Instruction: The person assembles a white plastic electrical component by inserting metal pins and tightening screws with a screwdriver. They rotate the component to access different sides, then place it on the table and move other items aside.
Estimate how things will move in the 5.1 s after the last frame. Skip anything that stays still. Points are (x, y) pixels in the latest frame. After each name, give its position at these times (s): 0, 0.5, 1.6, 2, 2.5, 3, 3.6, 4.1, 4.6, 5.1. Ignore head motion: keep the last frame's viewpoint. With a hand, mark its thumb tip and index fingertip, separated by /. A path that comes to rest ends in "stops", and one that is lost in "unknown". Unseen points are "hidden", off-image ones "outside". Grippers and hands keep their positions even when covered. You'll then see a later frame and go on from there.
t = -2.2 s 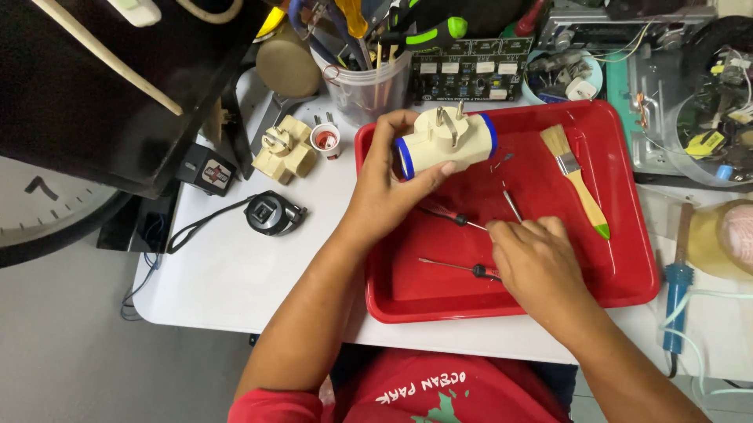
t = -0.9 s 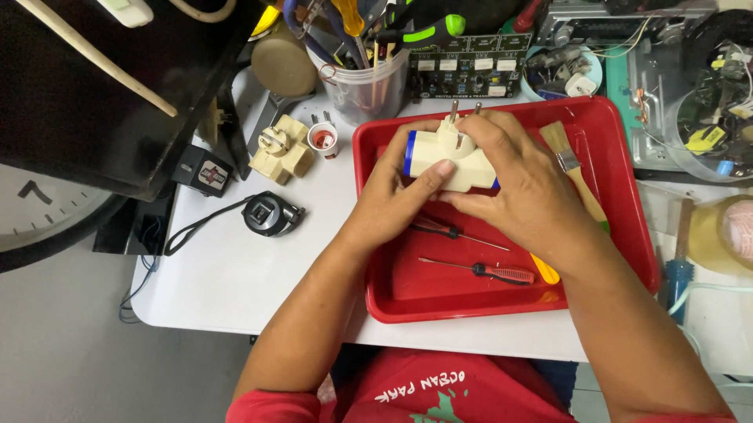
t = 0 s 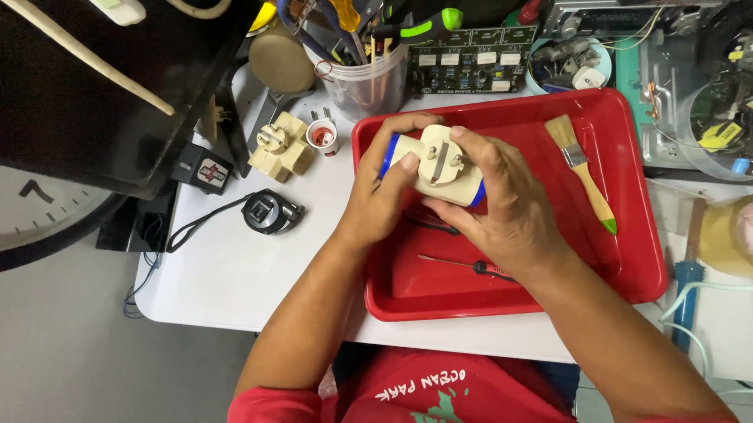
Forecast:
cream multi-socket adapter with blue rings: (433, 167) (443, 180) (452, 160) (453, 149) (464, 153) (462, 154) (458, 155) (487, 137) (463, 143) (483, 147)
left hand: (414, 155)/(431, 125) (421, 158)/(445, 126) (450, 173)/(434, 109) (465, 196)/(415, 96) (478, 198)/(459, 132) (473, 187)/(449, 144) (451, 196)/(442, 106) (422, 143)/(452, 125) (426, 135)/(443, 132) (458, 163)/(455, 124)
right hand: (429, 200)/(457, 136) (437, 214)/(461, 141) (446, 184)/(484, 129) (488, 181)/(494, 95) (478, 176)/(476, 109) (467, 181)/(475, 106) (530, 142)/(478, 113) (521, 143)/(492, 125) (486, 166)/(494, 121) (520, 155)/(509, 119)

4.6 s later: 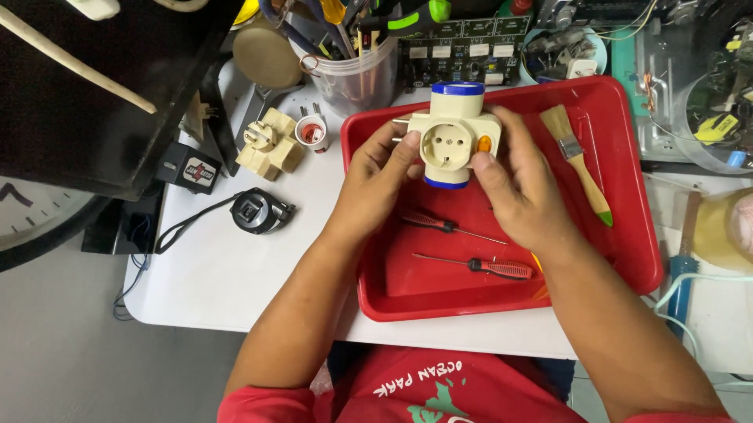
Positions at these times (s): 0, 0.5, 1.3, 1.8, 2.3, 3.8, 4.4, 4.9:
cream multi-socket adapter with blue rings: (453, 137) (474, 141) (524, 125) (462, 136) (428, 151) (435, 155) (441, 155) (441, 160)
left hand: (415, 130)/(433, 125) (448, 158)/(445, 117) (457, 175)/(451, 126) (419, 143)/(432, 127) (395, 126)/(420, 151) (403, 132)/(411, 150) (406, 130)/(413, 145) (405, 131)/(414, 145)
right hand: (477, 162)/(486, 114) (512, 150)/(501, 111) (576, 110)/(520, 101) (517, 140)/(496, 108) (438, 182)/(467, 140) (433, 183)/(468, 140) (442, 182)/(473, 133) (444, 192)/(473, 143)

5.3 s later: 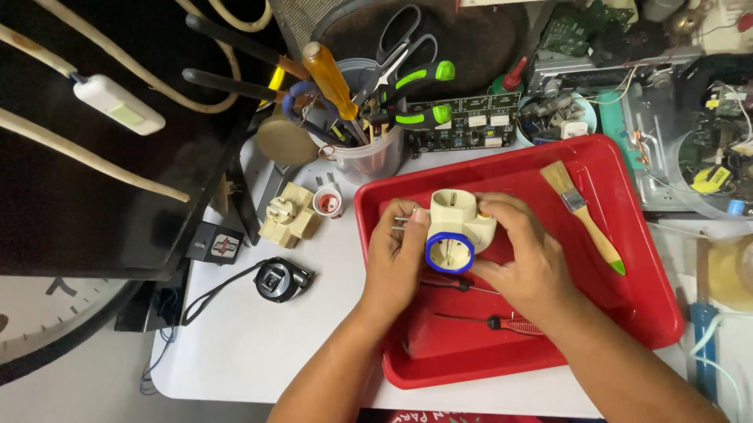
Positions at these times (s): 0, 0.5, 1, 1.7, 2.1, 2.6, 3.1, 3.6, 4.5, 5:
cream multi-socket adapter with blue rings: (455, 229) (462, 229) (458, 232) (458, 225) (456, 221) (455, 215) (460, 236) (470, 241) (484, 230) (488, 222)
left hand: (418, 211)/(428, 218) (420, 216)/(430, 220) (421, 213)/(432, 220) (440, 224)/(428, 219) (438, 220)/(428, 215) (446, 225)/(428, 208) (464, 259)/(441, 243) (464, 280)/(436, 252) outside unknown
right hand: (451, 255)/(481, 208) (458, 248)/(492, 203) (458, 256)/(493, 209) (464, 250)/(485, 195) (454, 259)/(480, 191) (457, 266)/(487, 184) (462, 278)/(483, 197) (474, 270)/(486, 209) (480, 258)/(500, 198) (491, 255)/(508, 196)

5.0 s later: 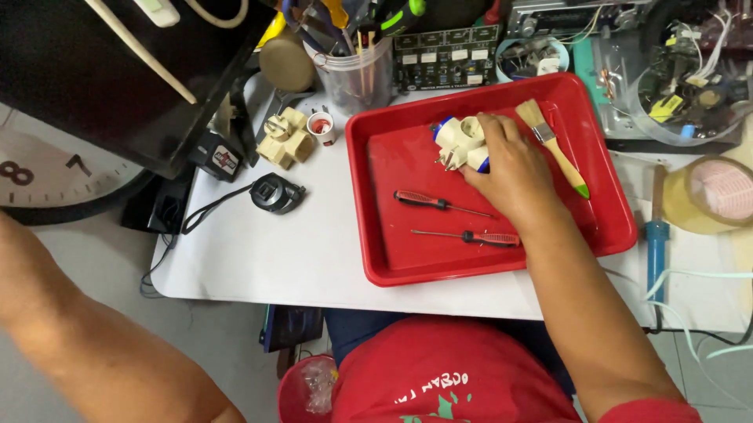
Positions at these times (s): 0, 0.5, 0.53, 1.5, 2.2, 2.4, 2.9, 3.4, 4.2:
cream multi-socket adapter with blue rings: (462, 142) (461, 139) (462, 139) (488, 158) (506, 152) (514, 145) (542, 133) (539, 139) (574, 149)
black tape measure with strap: (275, 194) (275, 194) (275, 194) (274, 191) (263, 203) (269, 196) (255, 199) stops
right hand: (465, 173)/(480, 118) (468, 167)/(487, 113) (469, 166)/(489, 111) (492, 191)/(522, 131) (505, 187)/(546, 123) (523, 178)/(557, 125) (561, 163)/(580, 119) (549, 165)/(547, 129) (555, 176)/(553, 138)

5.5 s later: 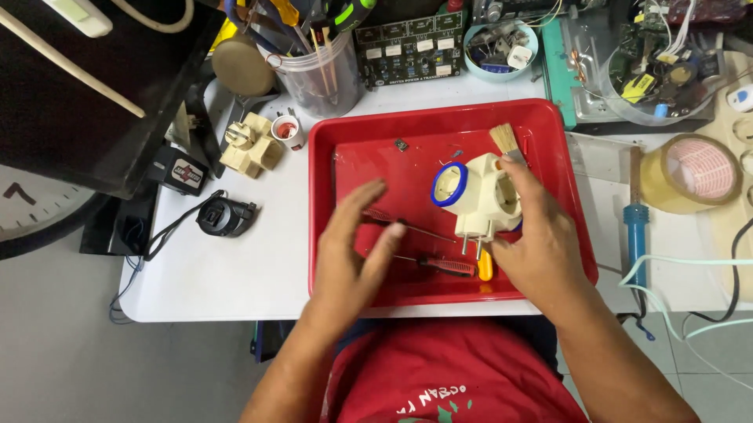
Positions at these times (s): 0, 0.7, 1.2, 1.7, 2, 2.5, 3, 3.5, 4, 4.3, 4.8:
cream multi-socket adapter with blue rings: (480, 195) (424, 203) (398, 214) (248, 258) (219, 271) (178, 268) (173, 258) stops
left hand: (395, 225)/(383, 184) (410, 207)/(430, 186) (360, 215)/(382, 189) (250, 274)/(230, 236) (230, 273)/(189, 258) (184, 262)/(153, 265) (171, 250)/(126, 253) (158, 237)/(112, 228) (298, 166)/(283, 149) (275, 149)/(254, 129) (268, 136)/(235, 132)
right hand: (476, 228)/(504, 157) (443, 250)/(465, 161) (439, 255)/(456, 171) (444, 243)/(440, 188) (457, 246)/(452, 194) (456, 251)/(451, 201) (462, 249)/(459, 203) (485, 240)/(483, 201) (498, 241)/(497, 202) stops

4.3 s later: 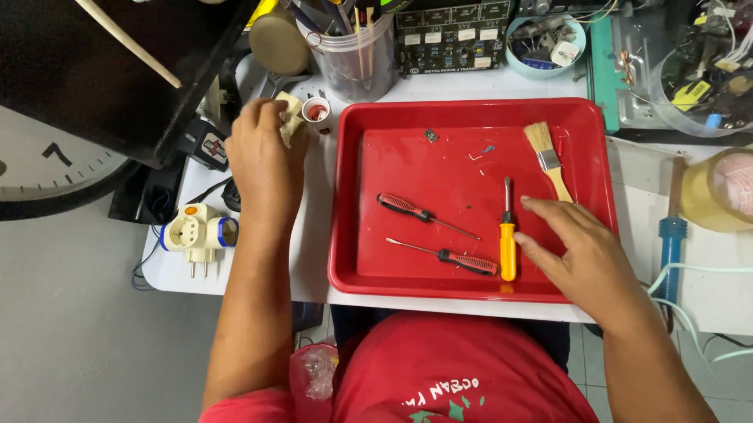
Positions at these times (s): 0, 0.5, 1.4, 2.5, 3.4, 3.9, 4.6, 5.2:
plain cream multi-socket adapter: (287, 118) (281, 113) (392, 146) (267, 136) (273, 154) (277, 164) stops
small white and red cup: (316, 113) (316, 113) (316, 113) (316, 113) (316, 113) (321, 108) (248, 87) hidden
left hand: (305, 129)/(286, 107) (297, 116)/(264, 110) (384, 172)/(369, 127) (271, 136)/(242, 130) (328, 126)/(296, 110) (315, 121)/(317, 106) (224, 110)/(233, 89) (233, 96)/(236, 92)
right hand: (522, 242)/(524, 203) (523, 245)/(527, 205) (507, 238)/(512, 195) (472, 223)/(472, 178) (476, 226)/(475, 183) (487, 225)/(488, 183) (496, 228)/(496, 183) (495, 228)/(497, 190)

